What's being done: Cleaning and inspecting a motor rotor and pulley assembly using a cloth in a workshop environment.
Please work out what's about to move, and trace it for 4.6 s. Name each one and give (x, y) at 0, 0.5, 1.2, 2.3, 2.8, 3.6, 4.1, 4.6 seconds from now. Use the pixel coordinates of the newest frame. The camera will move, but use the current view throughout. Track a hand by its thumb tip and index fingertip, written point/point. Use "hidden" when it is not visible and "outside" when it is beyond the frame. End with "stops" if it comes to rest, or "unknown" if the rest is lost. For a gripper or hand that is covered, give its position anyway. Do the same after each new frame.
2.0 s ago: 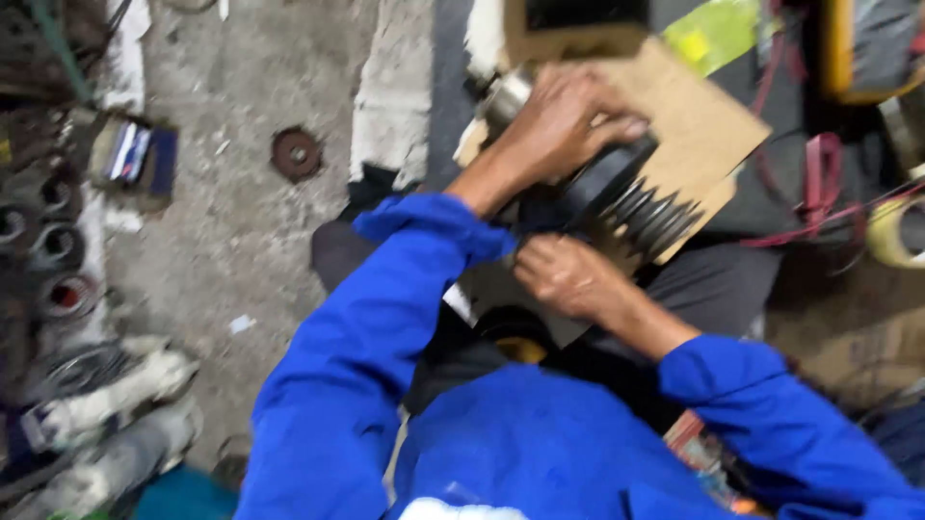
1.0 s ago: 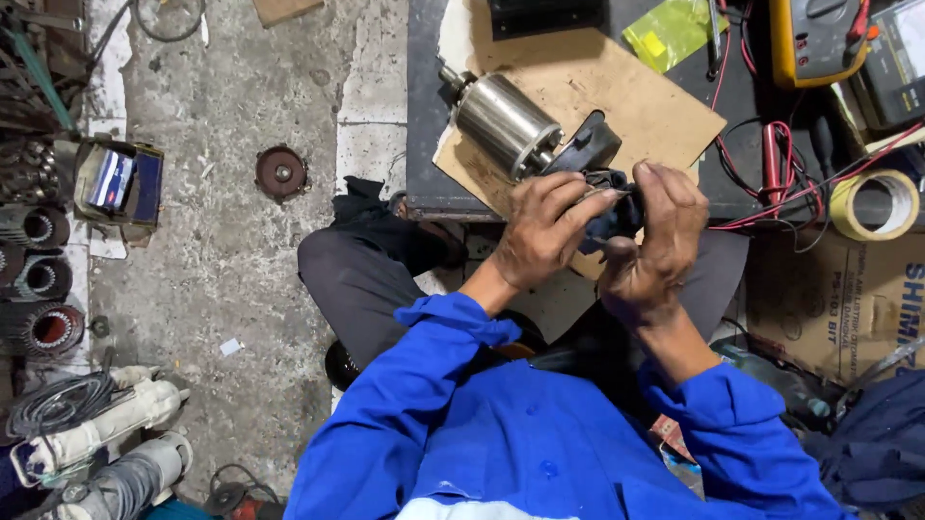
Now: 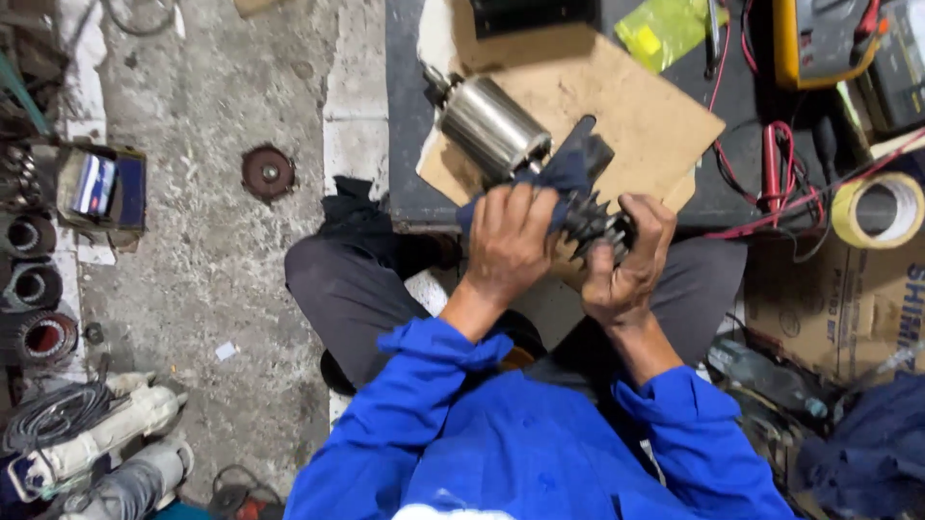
motor rotor and pulley assembly: (535, 159) (543, 169) (546, 158) (547, 154) (542, 156) (531, 158) (522, 145) (524, 154)
dark blue and grey cloth: (549, 181) (520, 224) (506, 220) (458, 234) (481, 211) (424, 210) (515, 206) (493, 106)
left hand: (553, 206)/(553, 178) (532, 243)/(521, 220) (544, 250)/(545, 242) (462, 228)/(446, 213) (494, 206)/(490, 217) (423, 204)/(406, 198) (496, 220)/(498, 202) (465, 95)/(475, 84)
right hand: (596, 232)/(617, 190) (617, 221)/(631, 178) (631, 211)/(642, 171) (632, 207)/(643, 170) (621, 213)/(636, 176) (606, 221)/(629, 172) (596, 215)/(619, 175) (599, 221)/(622, 180)

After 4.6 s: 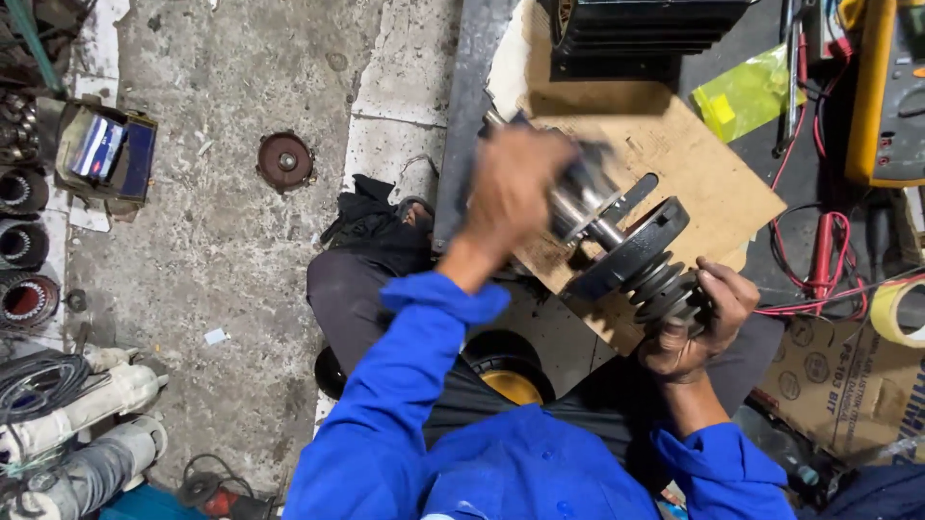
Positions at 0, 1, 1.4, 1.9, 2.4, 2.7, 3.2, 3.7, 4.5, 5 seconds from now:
dark blue and grey cloth: (571, 166) (540, 74) (507, 225) (522, 119) (525, 121) (533, 120) (535, 107) (550, 111) (446, 87) (547, 112)
left hand: (542, 150)/(555, 139) (549, 119)/(541, 95) (531, 262)/(531, 252) (522, 145)/(518, 123) (527, 142)/(526, 129) (545, 129)/(535, 117) (558, 87)/(536, 100) (560, 106)/(555, 118) (432, 44)/(436, 35) (567, 89)/(527, 110)
right hand: (674, 317)/(700, 272) (667, 342)/(703, 282) (674, 329)/(705, 274) (697, 316)/(717, 271) (699, 321)/(716, 275) (691, 320)/(713, 272) (691, 324)/(710, 275) (684, 331)/(705, 279) (688, 325)/(707, 279) (677, 337)/(702, 283)

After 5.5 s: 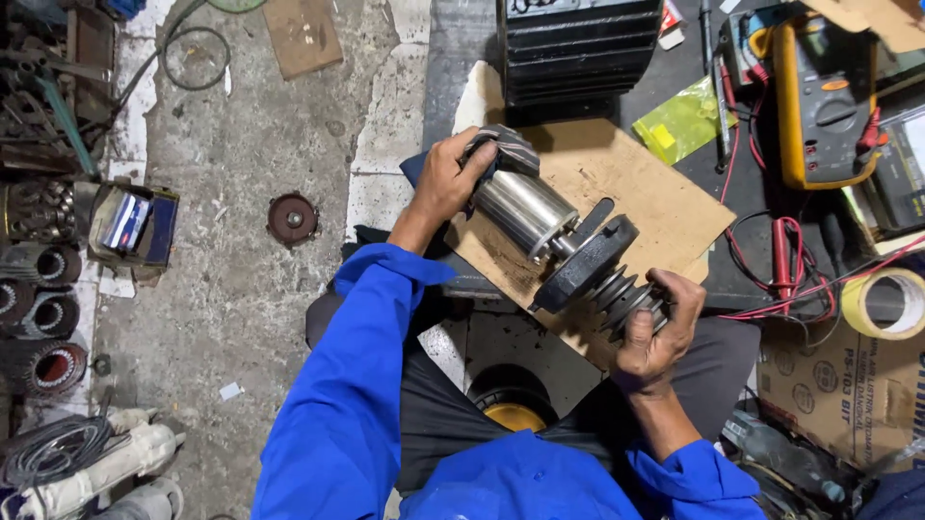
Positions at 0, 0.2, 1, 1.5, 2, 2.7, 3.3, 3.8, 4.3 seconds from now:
motor rotor and pulley assembly: (564, 247) (562, 247) (581, 206) (586, 201) stops
dark blue and grey cloth: (497, 150) (504, 150) (477, 180) (473, 232) (450, 234) (464, 220) (465, 195) (519, 254) (615, 261)
left hand: (502, 142)/(499, 133) (527, 156)/(511, 156) (474, 168)/(468, 194) (469, 257)/(471, 241) (442, 241)/(427, 206) (463, 224)/(471, 190) (458, 195)/(449, 179) (518, 267)/(508, 243) (599, 262)/(617, 240)
right hand: (642, 308)/(655, 268) (649, 304)/(658, 263) (688, 188)/(681, 154) (698, 175)/(691, 149) (691, 168)/(683, 149) (689, 166)/(682, 148) (692, 163)/(687, 144) (690, 151)/(685, 146) (694, 150)/(687, 149)

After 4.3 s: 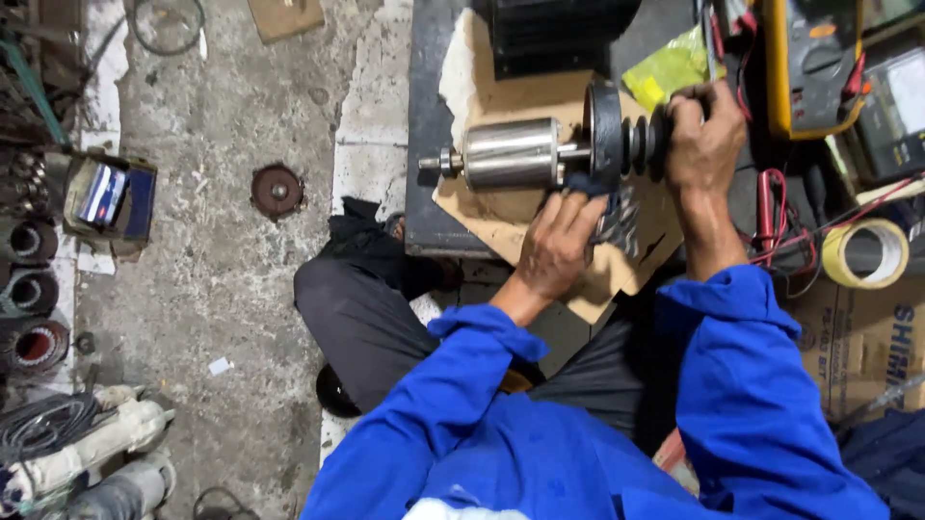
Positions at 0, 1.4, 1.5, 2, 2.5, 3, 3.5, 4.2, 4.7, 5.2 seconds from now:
dark blue and grey cloth: (604, 212) (587, 235) (590, 239) (630, 188) (607, 204) (522, 252) (473, 137) (521, 111) (509, 159) (506, 194)
left hand: (588, 215)/(606, 190) (601, 261)/(599, 238) (612, 267)/(613, 239) (580, 251)/(573, 217) (560, 238)/(558, 206) (535, 278)/(524, 237) (480, 164)/(466, 128) (518, 97)/(518, 85) (544, 204)/(557, 187) (504, 203)/(503, 185)
right hand: (685, 97)/(678, 97) (608, 250)/(620, 231) (605, 251)/(622, 229) (622, 209)/(611, 177) (613, 207)/(615, 187) (544, 279)/(538, 244) (697, 165)/(717, 118) (697, 110)/(673, 101) (702, 100)/(672, 105) (698, 94)/(668, 104)

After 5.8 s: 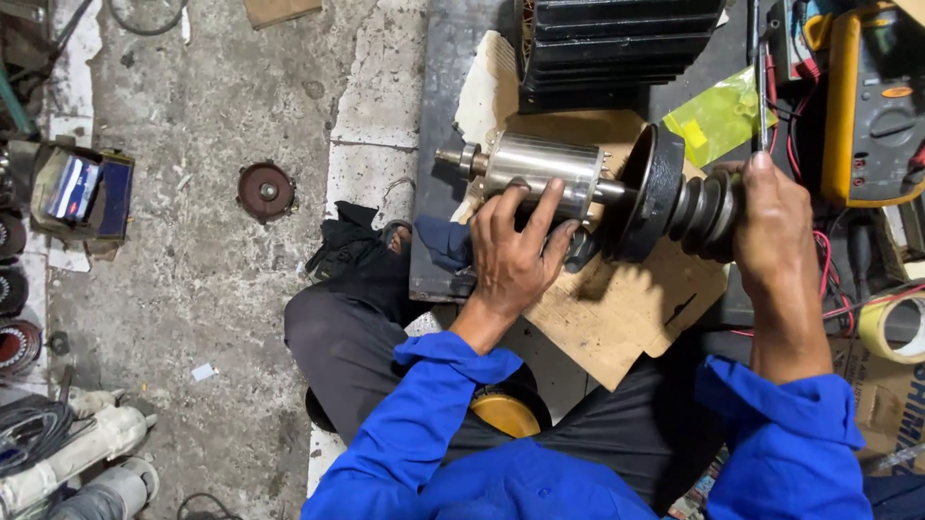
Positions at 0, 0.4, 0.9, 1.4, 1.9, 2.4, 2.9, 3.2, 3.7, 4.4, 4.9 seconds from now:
motor rotor and pulley assembly: (607, 192) (613, 191) (609, 195) (607, 205) (615, 224) (617, 226) (609, 216) (608, 221) (613, 214) (620, 212) (636, 207)
left hand: (572, 224)/(557, 184) (579, 226)/(566, 188) (587, 231)/(562, 177) (546, 250)/(554, 153) (561, 260)/(547, 208) (559, 261)/(550, 221) (560, 265)/(571, 253) (548, 296)/(529, 273) (520, 285)/(469, 215) (516, 257)/(488, 226) (549, 301)/(521, 188)
right hand: (765, 159)/(717, 176) (763, 159)/(724, 183) (773, 152)/(721, 176) (735, 184)/(731, 167) (752, 190)/(724, 158) (760, 208)/(734, 161) (754, 159)/(729, 143) (752, 164)/(722, 148) (771, 192)/(736, 148) (760, 163)/(736, 147) (777, 160)/(742, 139)

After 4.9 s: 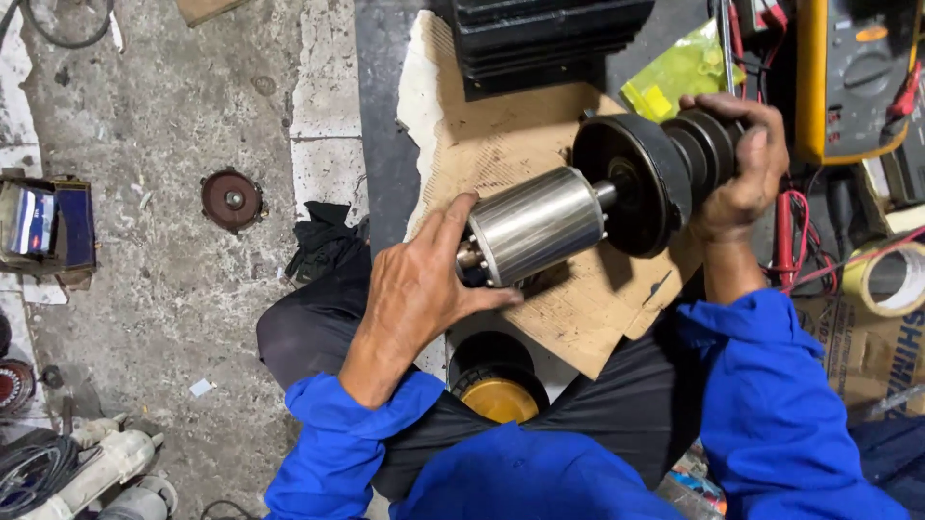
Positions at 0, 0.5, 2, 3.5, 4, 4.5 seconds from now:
motor rotor and pulley assembly: (603, 198) (607, 197) (612, 226) (600, 221) (596, 223) (596, 228)
left hand: (518, 307)/(474, 190) (525, 295)/(475, 203) (543, 312)/(551, 354) (525, 307)/(547, 313) (550, 311)/(553, 318) (557, 322)/(563, 325)
right hand: (758, 130)/(719, 106) (665, 222)/(703, 192) (659, 204)/(683, 169) (657, 200)/(680, 161) (603, 183)/(637, 132) (613, 173)/(635, 138)

